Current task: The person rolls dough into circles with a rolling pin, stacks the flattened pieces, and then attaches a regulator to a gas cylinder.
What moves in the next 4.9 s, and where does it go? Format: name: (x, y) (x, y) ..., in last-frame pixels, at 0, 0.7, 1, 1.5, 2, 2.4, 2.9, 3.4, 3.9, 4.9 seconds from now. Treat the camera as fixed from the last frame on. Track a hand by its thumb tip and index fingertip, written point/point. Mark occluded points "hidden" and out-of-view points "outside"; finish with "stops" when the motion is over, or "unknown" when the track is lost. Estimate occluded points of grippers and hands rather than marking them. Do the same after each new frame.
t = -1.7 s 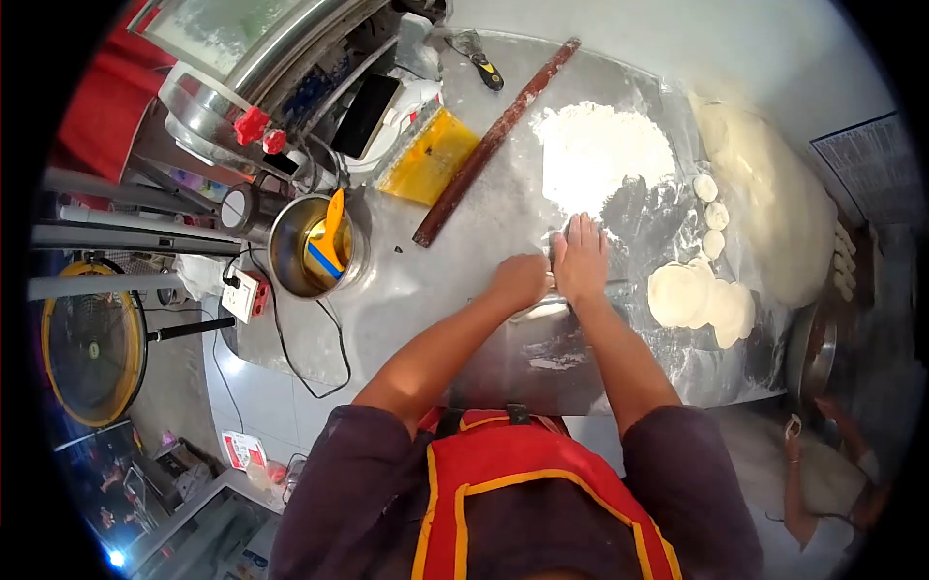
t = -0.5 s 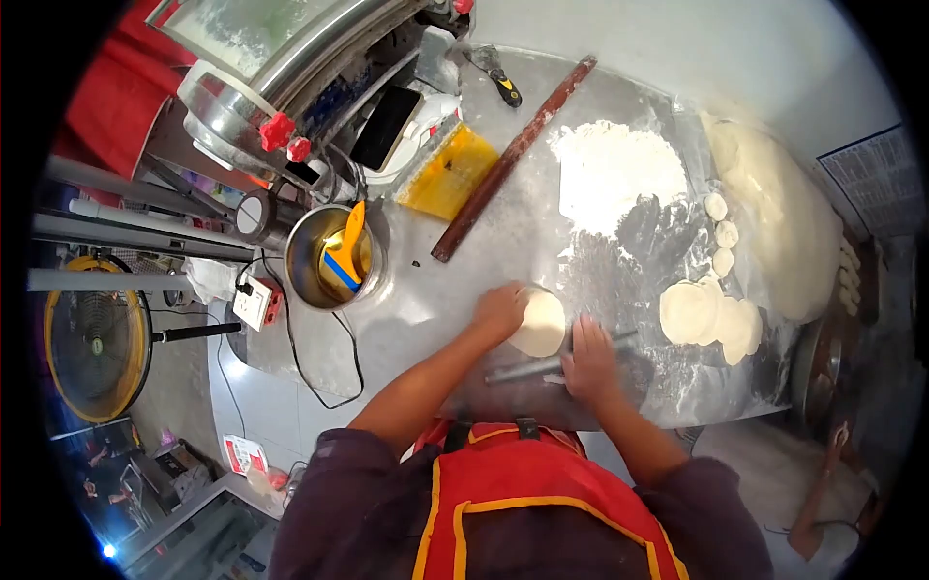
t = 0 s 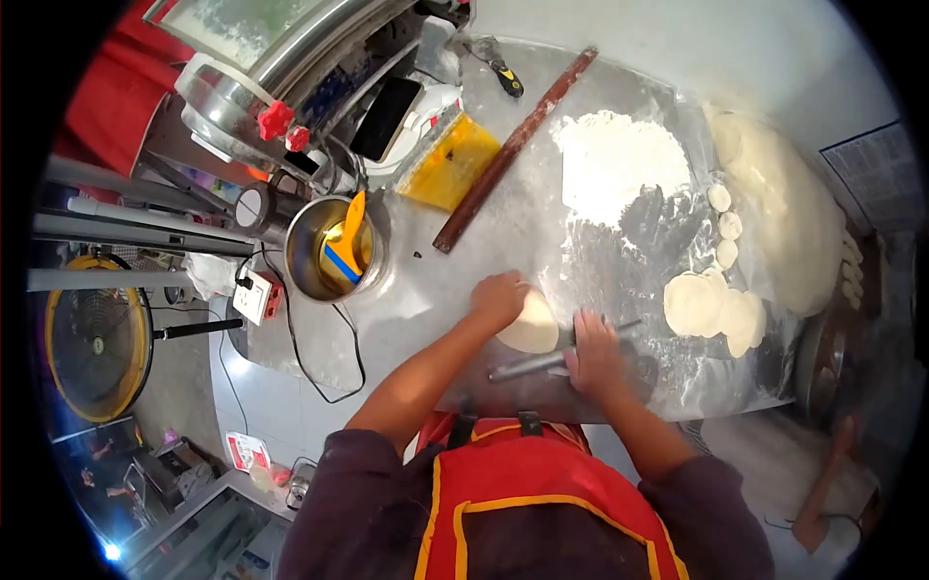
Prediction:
metal rolling pin: (563, 352) (571, 306) (579, 357) (596, 362) (588, 364) (581, 362) (579, 358) (566, 342) (582, 270) (586, 417)
round dough piece: (528, 322) (547, 312) (534, 323) (689, 309) stops
round dough piece: (726, 254) (726, 254) (726, 254) (726, 254) (675, 239) (649, 260) (608, 290) (559, 325) (559, 325) (591, 362)
left hand: (527, 289)/(518, 287) (545, 295)/(537, 291) (559, 305)/(555, 298) (733, 267)/(736, 246) (670, 241)/(684, 236) (597, 306)/(610, 282) (632, 303)/(633, 267) (533, 342)/(530, 309) (569, 219)/(552, 180) (586, 382)/(595, 365)
right hand: (566, 348)/(580, 317) (548, 259)/(566, 232) (562, 366)/(575, 330) (570, 380)/(572, 354) (574, 375)/(579, 351) (568, 374)/(575, 348) (564, 375)/(570, 344) (590, 360)/(600, 334) (619, 233)/(637, 206) (615, 426)/(618, 411)

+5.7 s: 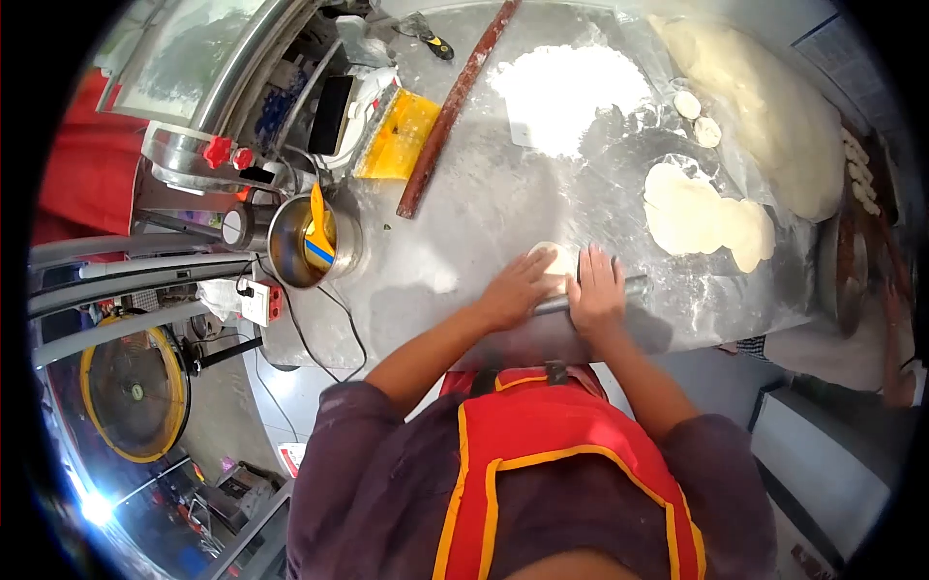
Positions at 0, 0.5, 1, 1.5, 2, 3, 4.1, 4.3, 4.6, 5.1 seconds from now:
metal rolling pin: (572, 299) (557, 301) (550, 299) (540, 292) (535, 288) (532, 283) (566, 309) (580, 305) (582, 300) (570, 306)
round dough piece: (555, 267) (535, 275) (527, 277) (517, 275) (519, 269) (506, 270) (668, 231) stops
round dough piece: (687, 104) (687, 104) (687, 104) (687, 104) (687, 104) (687, 104) (687, 104) (687, 104) (685, 100) (632, 143)
left hand: (540, 285)/(557, 261) (521, 266)/(518, 257) (515, 263)/(513, 261) (510, 255)/(504, 255) (503, 251)/(499, 253) (494, 256)/(495, 256) (678, 194)/(672, 190) (701, 128)/(697, 106) (684, 109)/(685, 100) (627, 165)/(635, 148)
right hand: (571, 279)/(585, 249) (557, 283)/(571, 251) (548, 279)/(561, 247) (535, 267)/(548, 235) (528, 260)/(540, 229) (521, 252)/(533, 220) (553, 327)/(551, 298) (557, 325)/(556, 300) (559, 323)/(560, 300) (551, 323)/(555, 297)

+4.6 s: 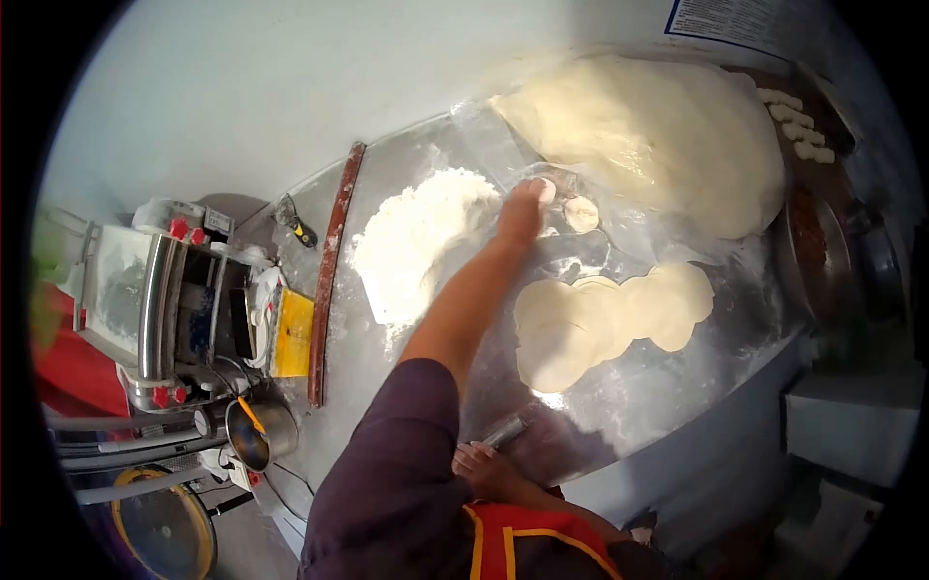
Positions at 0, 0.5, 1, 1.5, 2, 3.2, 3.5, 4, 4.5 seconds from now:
metal rolling pin: (473, 454) (464, 461) (462, 461) (460, 465) (452, 449) (456, 448) (470, 477) (456, 447) (445, 453)
round dough piece: (543, 190) (491, 275) (472, 328) (452, 382) (433, 433) (438, 411) (386, 331) (446, 426) (438, 432)
left hand: (543, 203)/(541, 192) (491, 303)/(495, 280) (443, 391)/(440, 363) (455, 389)/(443, 352) (414, 455)/(401, 428) (429, 407)/(418, 394) (373, 328)/(357, 319) (434, 426)/(425, 414) (425, 430)/(423, 422)
right hand: (452, 481)/(450, 460) (449, 479)/(447, 457) (450, 477)/(447, 454) (448, 480)/(444, 462) (467, 463)/(461, 449) (465, 457)/(461, 442) (496, 480)/(488, 468) (453, 418)/(465, 391) (437, 426)/(448, 400)

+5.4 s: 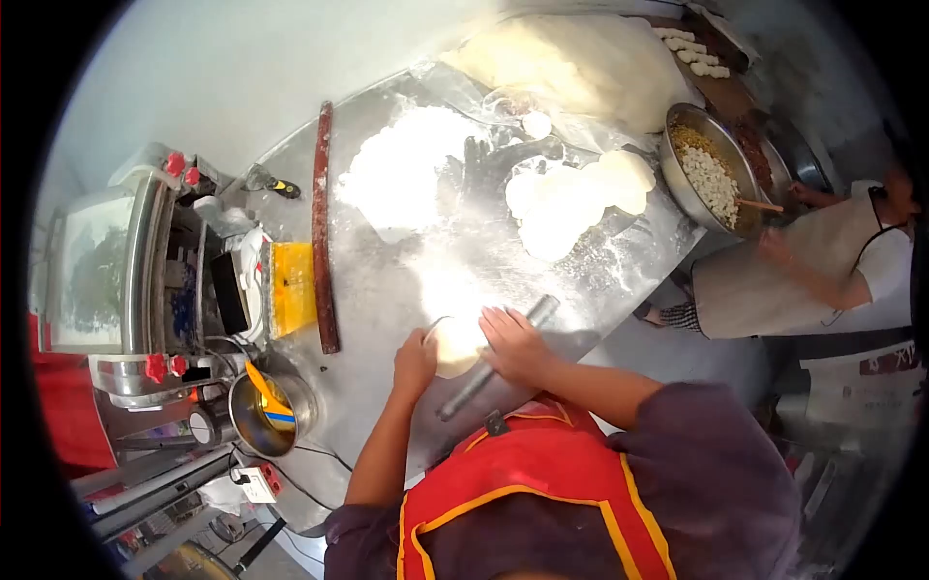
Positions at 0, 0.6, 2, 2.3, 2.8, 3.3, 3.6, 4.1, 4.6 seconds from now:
metal rolling pin: (498, 358) (480, 330) (482, 366) (479, 352) (519, 351) (519, 349) (511, 352) stops
round dough piece: (454, 345) (447, 334) (449, 359) (443, 358) (548, 239) stops
round dough piece: (537, 125) (537, 125) (537, 125) (537, 125) (537, 125) (512, 135) (490, 186) (446, 299) (444, 303)
left hand: (435, 338)/(431, 339) (441, 326)/(433, 322) (424, 348)/(423, 349) (443, 335)/(437, 333) (529, 146)/(519, 137) (509, 127)/(495, 125) (511, 142)/(506, 128) (458, 311)/(459, 290) (487, 273)/(469, 239)
right hand: (482, 353)/(484, 319) (440, 305)/(446, 277) (469, 354)/(462, 321) (463, 350)/(453, 319) (515, 368)/(507, 357) (516, 367)/(504, 358) (506, 364)/(494, 353) (514, 375)/(504, 354) (515, 374)/(507, 355)

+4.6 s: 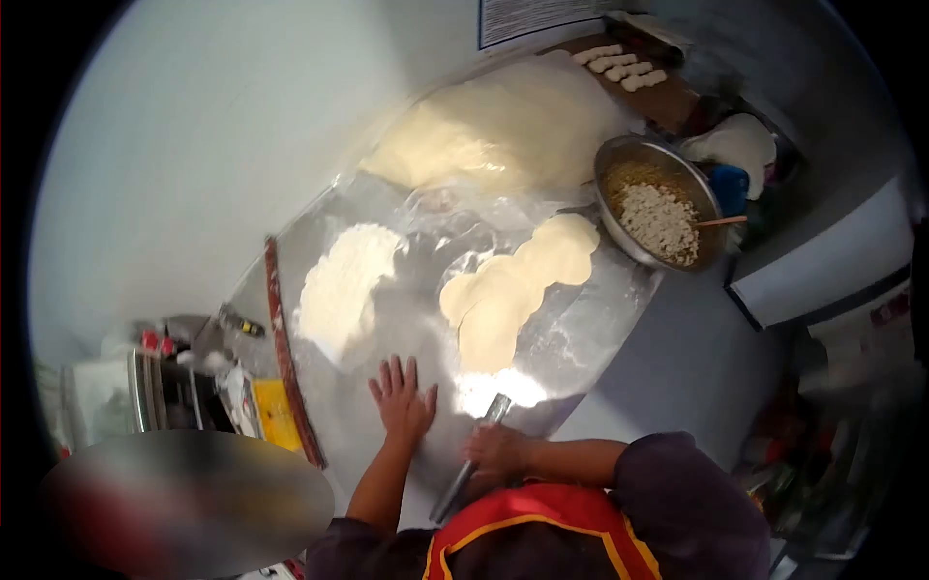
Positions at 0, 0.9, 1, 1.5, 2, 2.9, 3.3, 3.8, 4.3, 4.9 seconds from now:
metal rolling pin: (470, 458) (400, 410) (391, 398) (425, 434) (473, 455) (464, 439) (448, 412) (446, 432) (451, 441) (473, 458)
round dough piece: (406, 416) (407, 421) (407, 421) (407, 421) (385, 353) (440, 434) (439, 437) (432, 437) (427, 448) (427, 453)
left hand: (433, 388)/(410, 360) (354, 400)/(325, 385) (339, 380)/(310, 366) (395, 437)/(368, 422) (373, 356)/(358, 350) (418, 432)/(415, 429) (418, 431)/(412, 426) (413, 434)/(409, 432) (409, 446)/(407, 445) (391, 448)/(391, 447)
right hand: (478, 472)/(468, 456) (390, 370)/(381, 343) (376, 349)/(369, 321) (441, 438)/(429, 422) (489, 453)/(476, 441) (442, 434)/(438, 406) (403, 408)/(402, 379) (405, 421)/(403, 392) (408, 433)/(405, 406) (456, 467)/(444, 440)

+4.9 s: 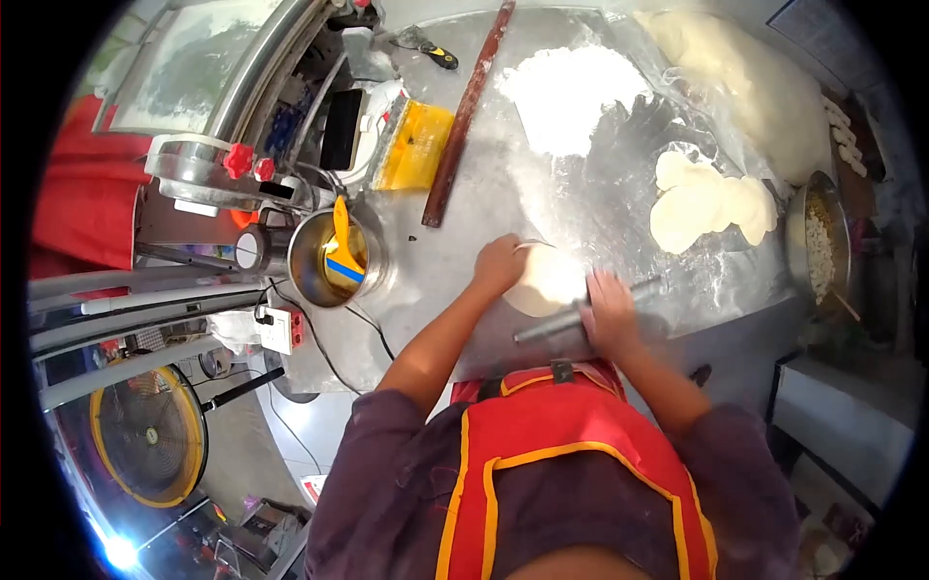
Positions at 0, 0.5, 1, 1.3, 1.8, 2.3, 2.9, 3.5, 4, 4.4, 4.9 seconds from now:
metal rolling pin: (586, 313) (596, 315) (593, 316) (566, 273) (410, 156) (476, 159) stops
round dough piece: (543, 280) (541, 287) (675, 220) (675, 220) (675, 220) (675, 220) (684, 216) hidden hidden hidden hidden
large stack of dough wrappers: (690, 194) (690, 194) (690, 194) (690, 194) (690, 194) (690, 194) (701, 196) (763, 200) hidden hidden hidden
small stack of dough wrappers: (750, 207) (750, 207) (750, 207) (750, 207) (750, 207) (750, 207) (768, 226) (799, 250) hidden hidden hidden
left hand: (529, 249)/(522, 250) (555, 269)/(552, 261) (635, 234)/(626, 219) (554, 300)/(542, 278) (413, 181)/(399, 174) (659, 251)/(652, 198) (700, 227)/(692, 180) (763, 221)/(756, 180) (786, 176)/(773, 151) (727, 152)/(712, 131) (462, 454)/(451, 447)
right hand: (581, 309)/(592, 276) (586, 321)/(588, 285) (597, 321)/(592, 308) (578, 280)/(568, 268) (634, 296)/(639, 269) (738, 261)/(750, 244) (755, 219)/(760, 206) (788, 247)/(796, 234) (774, 184)/(766, 167) (714, 188)/(718, 153) (521, 322)/(506, 287)

